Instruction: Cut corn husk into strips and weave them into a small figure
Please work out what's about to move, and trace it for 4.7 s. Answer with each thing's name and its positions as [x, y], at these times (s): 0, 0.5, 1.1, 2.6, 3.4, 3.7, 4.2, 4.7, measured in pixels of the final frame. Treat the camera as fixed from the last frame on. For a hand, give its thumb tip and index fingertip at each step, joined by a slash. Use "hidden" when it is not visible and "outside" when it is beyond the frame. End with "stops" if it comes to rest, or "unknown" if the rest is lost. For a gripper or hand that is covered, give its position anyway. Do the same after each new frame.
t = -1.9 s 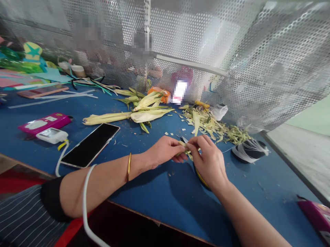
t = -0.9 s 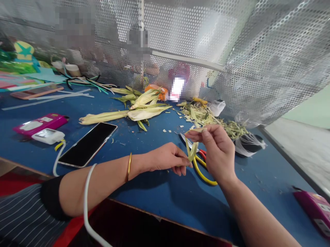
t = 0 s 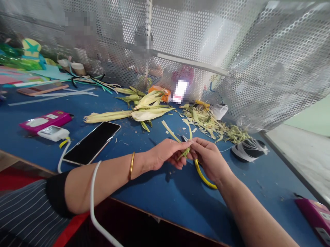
woven corn husk strips: [186, 150] [189, 147] [182, 134] [178, 136] [189, 146] [186, 148] [186, 146] [189, 153]
left hand: [194, 143]/[191, 158] [189, 147]/[192, 157] [187, 139]/[191, 135] [183, 133]/[184, 137] [193, 148]/[188, 154] [191, 154]/[184, 159] [190, 156]/[191, 166] [196, 168]/[197, 180]
right hand: [190, 139]/[192, 150] [192, 137]/[193, 145] [178, 148]/[179, 156] [189, 146]/[187, 151] [190, 142]/[192, 148] [187, 142]/[190, 150] [185, 144]/[186, 148] [186, 145]/[188, 148]

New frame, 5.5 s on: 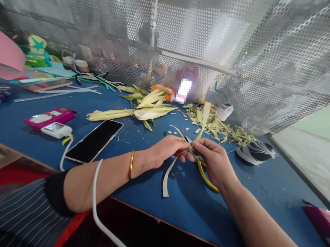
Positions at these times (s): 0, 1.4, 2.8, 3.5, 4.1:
woven corn husk strips: [190, 146] [188, 144] [187, 137] [192, 146] [194, 154]
left hand: [193, 145]/[194, 152] [188, 140]/[188, 149] [192, 140]/[193, 140] [192, 151]/[194, 151] [200, 165]/[194, 173]
right hand: [192, 142]/[194, 148] [187, 147]/[187, 148] [181, 149]/[181, 157] [196, 144]/[194, 144] [193, 144]/[195, 150]

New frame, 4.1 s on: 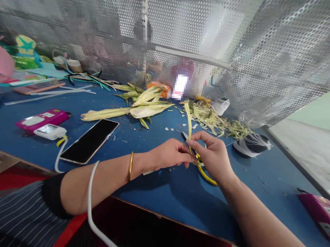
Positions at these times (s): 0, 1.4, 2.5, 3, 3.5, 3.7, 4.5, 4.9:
woven corn husk strips: [190, 150] [180, 133] [181, 136] [178, 126] [172, 126] stops
left hand: [196, 160]/[190, 168] [185, 133]/[184, 137] [191, 143]/[186, 150] [179, 118]/[182, 130] [177, 124]/[173, 130] [173, 123]/[174, 129] [179, 126]/[180, 128] [178, 128]/[179, 128]
right hand: [189, 140]/[191, 146] [185, 143]/[186, 151] [175, 127]/[182, 132] [192, 119]/[188, 124] [179, 130]/[179, 138] [181, 130]/[181, 138] [169, 137]/[170, 149] [171, 139]/[176, 150]

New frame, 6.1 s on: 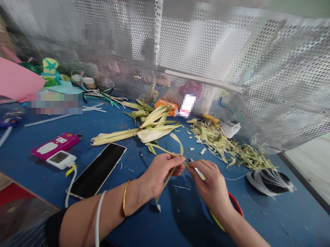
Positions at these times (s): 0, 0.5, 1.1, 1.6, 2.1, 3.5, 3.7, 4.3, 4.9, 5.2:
woven corn husk strips: [184, 162] [185, 162] [186, 174] [187, 175] [187, 161] [190, 160] [190, 163] [186, 166] [187, 194] [180, 166]
left hand: [188, 156]/[185, 163] [187, 156]/[188, 166] [189, 185]/[186, 196] [187, 193]/[188, 200] [189, 160]/[191, 165] [184, 158]/[185, 158] [188, 160]/[188, 166] [190, 165]/[190, 167] [202, 189]/[196, 204] [182, 157]/[186, 165]
right hand: [192, 166]/[188, 168] [198, 162]/[195, 167] [186, 171]/[187, 178] [191, 173]/[192, 183] [200, 164]/[198, 163] [199, 164]/[196, 167] [198, 165]/[193, 168] [195, 168]/[189, 169] [188, 172]/[190, 179] [185, 186]/[180, 187]

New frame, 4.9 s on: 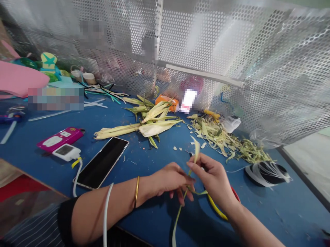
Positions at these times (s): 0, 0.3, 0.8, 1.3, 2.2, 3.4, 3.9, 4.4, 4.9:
woven corn husk strips: [188, 184] [181, 158] [180, 158] [184, 161] [179, 149] [192, 161] [188, 158] [189, 159] [189, 160]
left hand: [201, 179]/[196, 193] [183, 150]/[187, 157] [183, 150]/[189, 156] [184, 150]/[191, 158] [179, 141]/[185, 147] [198, 169]/[195, 173] [193, 154]/[188, 161] [193, 159]/[189, 165] [194, 158]/[189, 165]
right hand: [188, 163]/[191, 170] [186, 176]/[181, 178] [180, 184]/[170, 175] [196, 159]/[195, 162] [194, 162]/[187, 156] [195, 155]/[202, 170] [197, 167]/[188, 169] [222, 150]/[212, 153] [201, 157]/[204, 172]

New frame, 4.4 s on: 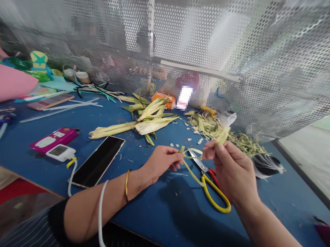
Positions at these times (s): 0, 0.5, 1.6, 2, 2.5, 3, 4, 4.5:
woven corn husk strips: [184, 155] [184, 156] [188, 168] [198, 176] [194, 174] [183, 152] [179, 149] [180, 151]
left hand: [188, 154]/[185, 161] [189, 154]/[185, 161] [186, 167]/[184, 176] [193, 182]/[195, 183] [199, 183]/[189, 189] [194, 160]/[188, 164] [189, 151]/[185, 156] [186, 153]/[187, 156]
right hand: [216, 144]/[206, 148] [196, 153]/[199, 167] [190, 158]/[190, 166] [207, 147]/[205, 154] [213, 144]/[212, 148] [211, 139]/[208, 148] [168, 169]/[170, 173] [170, 176]/[177, 186]

